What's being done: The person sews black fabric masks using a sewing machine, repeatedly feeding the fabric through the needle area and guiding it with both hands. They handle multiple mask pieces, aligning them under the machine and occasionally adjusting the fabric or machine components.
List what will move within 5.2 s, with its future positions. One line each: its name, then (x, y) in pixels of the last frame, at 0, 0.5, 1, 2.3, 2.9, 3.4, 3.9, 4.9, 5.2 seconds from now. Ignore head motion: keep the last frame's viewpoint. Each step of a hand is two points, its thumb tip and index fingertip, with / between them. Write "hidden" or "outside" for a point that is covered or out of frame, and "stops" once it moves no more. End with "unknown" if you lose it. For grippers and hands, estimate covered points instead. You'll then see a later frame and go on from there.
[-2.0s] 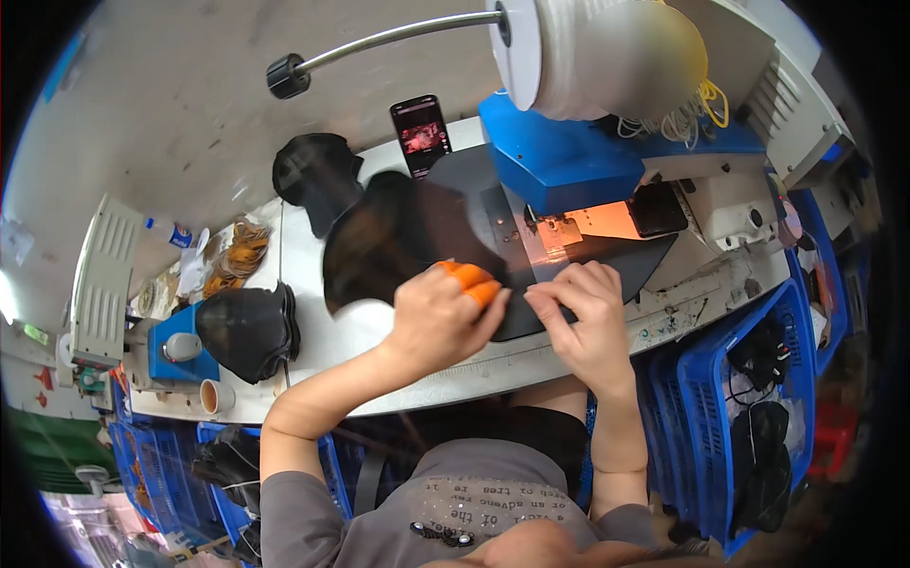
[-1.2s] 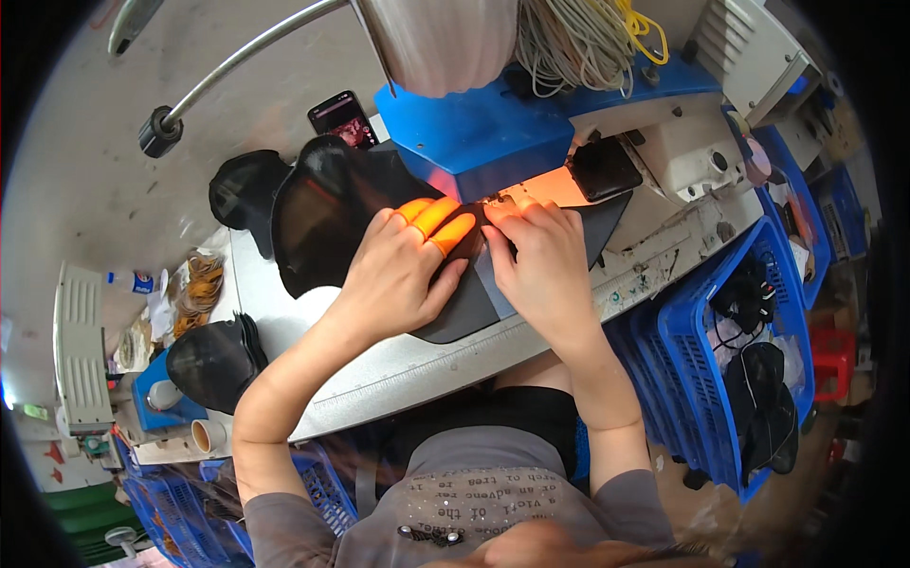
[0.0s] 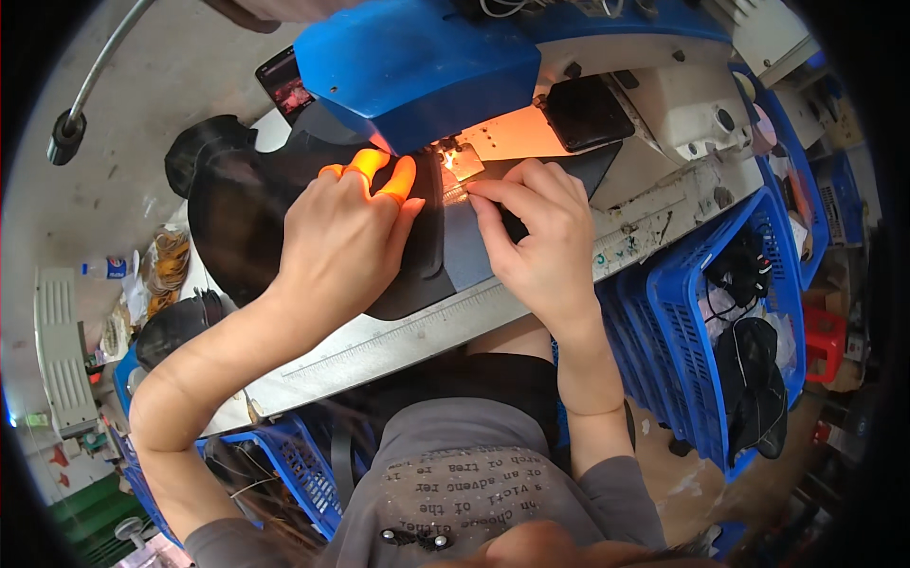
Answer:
black fabric mask piece: (277, 213) (297, 222) (282, 217) (293, 205) (292, 213) (287, 218) (292, 218) (290, 214) (284, 195)
left hand: (402, 209)/(397, 175) (410, 187)/(399, 164) (390, 230)/(396, 178) (399, 256)/(393, 184) (408, 254)/(399, 182) (412, 256)/(405, 182) (418, 254)/(411, 179) (410, 260)/(413, 194) (403, 242)/(407, 181)
right hand: (482, 202)/(478, 192) (452, 227)/(471, 215) (434, 216)/(460, 188) (472, 213)/(450, 200) outside outside outside (482, 232)/(463, 218) (482, 228)/(462, 217)

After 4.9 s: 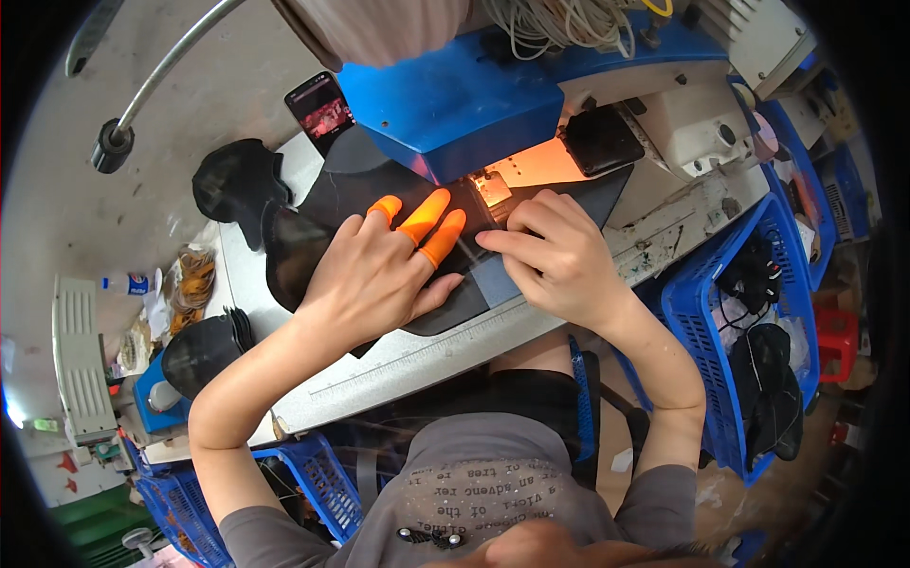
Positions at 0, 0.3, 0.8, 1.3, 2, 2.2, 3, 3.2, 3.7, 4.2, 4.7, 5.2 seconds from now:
black fabric mask piece: (337, 234) (328, 218) (309, 205) (341, 253) (327, 283) (325, 297) (197, 376) stops
black fabric mask piece: hidden hidden hidden hidden hidden hidden (239, 188) (232, 187) (304, 256) (344, 242) stops
left hand: (441, 279)/(443, 218) (434, 263)/(437, 206) (426, 223)/(412, 189) (450, 224)/(423, 195) (441, 321)/(408, 257) (399, 339)/(408, 293) (267, 261)/(252, 229) (274, 226)/(265, 199) (297, 232)/(283, 249) (467, 285)/(447, 235) (464, 278)/(452, 238) (466, 287)/(458, 250)
right hand: (508, 252)/(491, 240) (508, 248)/(491, 238) (535, 250)/(519, 239) (536, 252)/(521, 241) (537, 245)/(524, 236) (541, 243)/(527, 233) (552, 237)/(537, 228) (544, 236)/(530, 228) (538, 241)/(527, 233) (674, 8)/outside outside unknown

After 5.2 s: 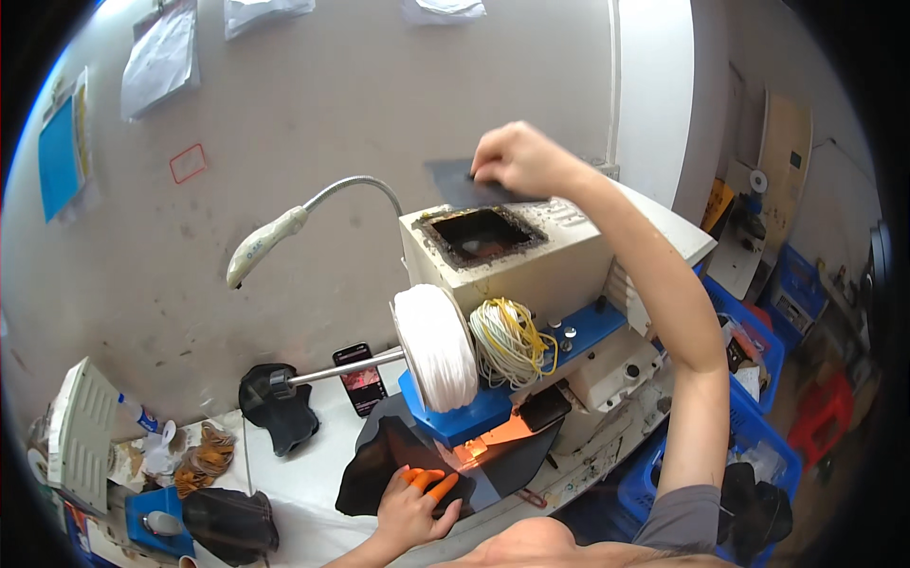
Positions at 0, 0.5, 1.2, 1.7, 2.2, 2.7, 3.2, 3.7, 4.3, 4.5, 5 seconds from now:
black fabric mask piece: (384, 466) (389, 468) (388, 469) (388, 464) (386, 463) (385, 467) (388, 465) (401, 475) (376, 459) (377, 449) (374, 415)
black square machine lid: (481, 182) (494, 218) (480, 234) (479, 232) (481, 230) (481, 232) (479, 222) (479, 222) hidden hidden hidden
left hand: (458, 502)/(453, 479) (460, 506)/(454, 488) (458, 498)/(454, 480) (458, 495)/(455, 479) (460, 494)/(457, 477) (458, 494)/(457, 477) (462, 491)/(458, 474) (459, 497)/(461, 473) (442, 483)/(444, 463) (444, 478)/(445, 459) (433, 463)/(436, 448)
right hand: (483, 176)/(475, 171) (493, 210)/(489, 207) (478, 223)/(471, 221) (485, 232)/(488, 226) (485, 230)/(494, 228) (493, 221)/(489, 220) (506, 208)/(493, 202) (484, 484)/(486, 468) (465, 462)/(470, 453) (466, 458)/(471, 453) (464, 452)/(468, 447)

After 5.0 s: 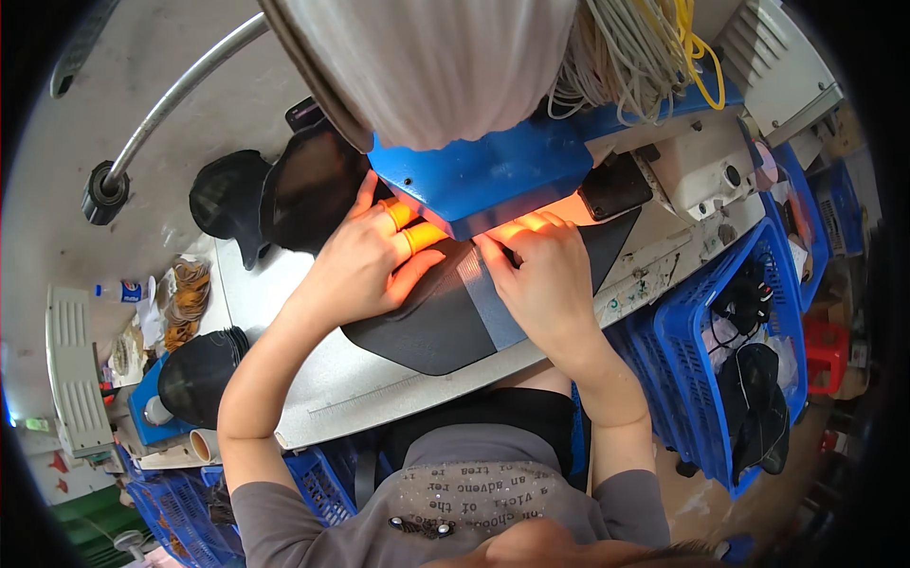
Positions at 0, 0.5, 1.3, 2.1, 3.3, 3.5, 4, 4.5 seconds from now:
black fabric mask piece: (327, 192) (321, 180) (330, 263) (318, 247) (300, 233) (300, 258) (327, 300) (334, 321)
left hand: (433, 259)/(437, 235) (422, 248)/(421, 226) (438, 273)/(433, 247) (427, 287)/(446, 224) (408, 263)/(445, 230) (409, 266)/(438, 226) (438, 259)/(420, 239) (442, 366)/(424, 299)
right hand: (480, 243)/(487, 233) (520, 266)/(520, 259) (525, 275)/(525, 271) (499, 285)/(485, 266) (548, 279)/(543, 268) (548, 279)/(542, 267) (547, 278)/(542, 267) (552, 269)/(548, 262)

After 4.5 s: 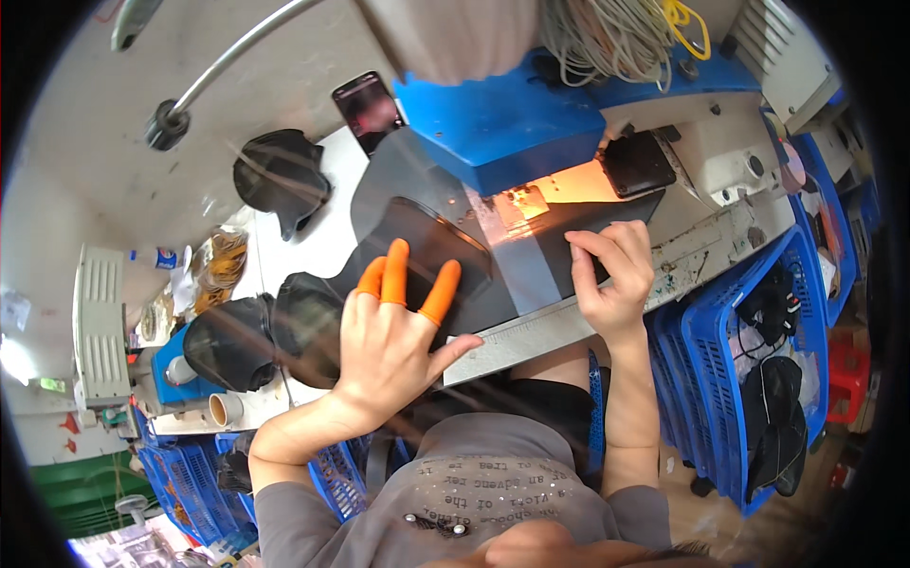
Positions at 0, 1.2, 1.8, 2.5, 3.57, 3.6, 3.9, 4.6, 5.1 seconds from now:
black fabric mask piece: (363, 281) (233, 347) stops
black fabric mask piece: hidden hidden hidden hidden (330, 236) (331, 236) (320, 255) (364, 266) (376, 215)
stack of black fabric pieces: (280, 176) (276, 174) (284, 179) (283, 173) (322, 246) (323, 246) (294, 238) stops
left hand: (464, 336)/(451, 266) (324, 216)/(313, 190) (327, 203)/(327, 190) (316, 192)/(314, 171) (387, 288)/(378, 268) (387, 289)/(379, 270) (365, 279)/(360, 269) (472, 304)/(483, 262) (470, 261)/(483, 220)
right hand: (577, 247)/(572, 238) (587, 235)/(579, 226) (590, 240)/(581, 230) (590, 240)/(584, 231) (584, 236)/(579, 228) (585, 236)/(580, 228) (581, 237)/(576, 228) (504, 272)/(514, 249) (511, 225)/(522, 210)

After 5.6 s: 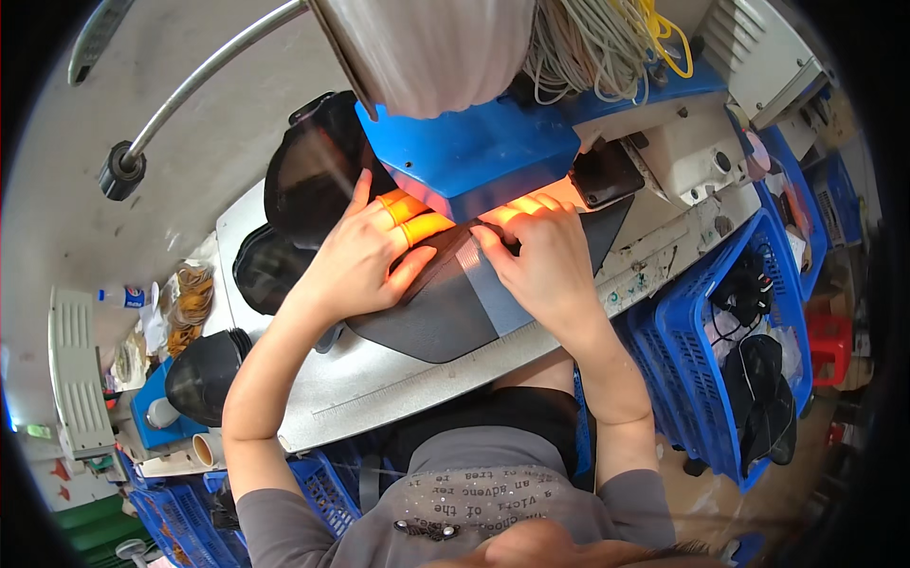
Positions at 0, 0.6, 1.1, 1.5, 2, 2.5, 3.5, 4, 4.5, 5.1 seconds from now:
black fabric mask piece: (334, 177) (332, 170) (330, 200) (366, 263) (347, 244) (321, 247) (335, 296) (301, 342) (200, 399) (204, 397)
left hand: (424, 253)/(443, 222) (418, 244)/(426, 214) (421, 246)/(419, 218) (435, 272)/(431, 245) (411, 275)/(422, 231) (412, 249)/(405, 216) (415, 279)/(402, 233) (377, 370)/(375, 322) (244, 380)/(235, 337) (313, 300)/(303, 278)
right hand: (480, 233)/(483, 215) (527, 247)/(525, 234) (527, 253)/(523, 239) (528, 250)/(521, 238) (528, 252)/(518, 239) (529, 251)/(519, 239) (532, 249)/(524, 239) (540, 244)/(532, 234) (547, 241)/(537, 232) (547, 248)/(540, 237)

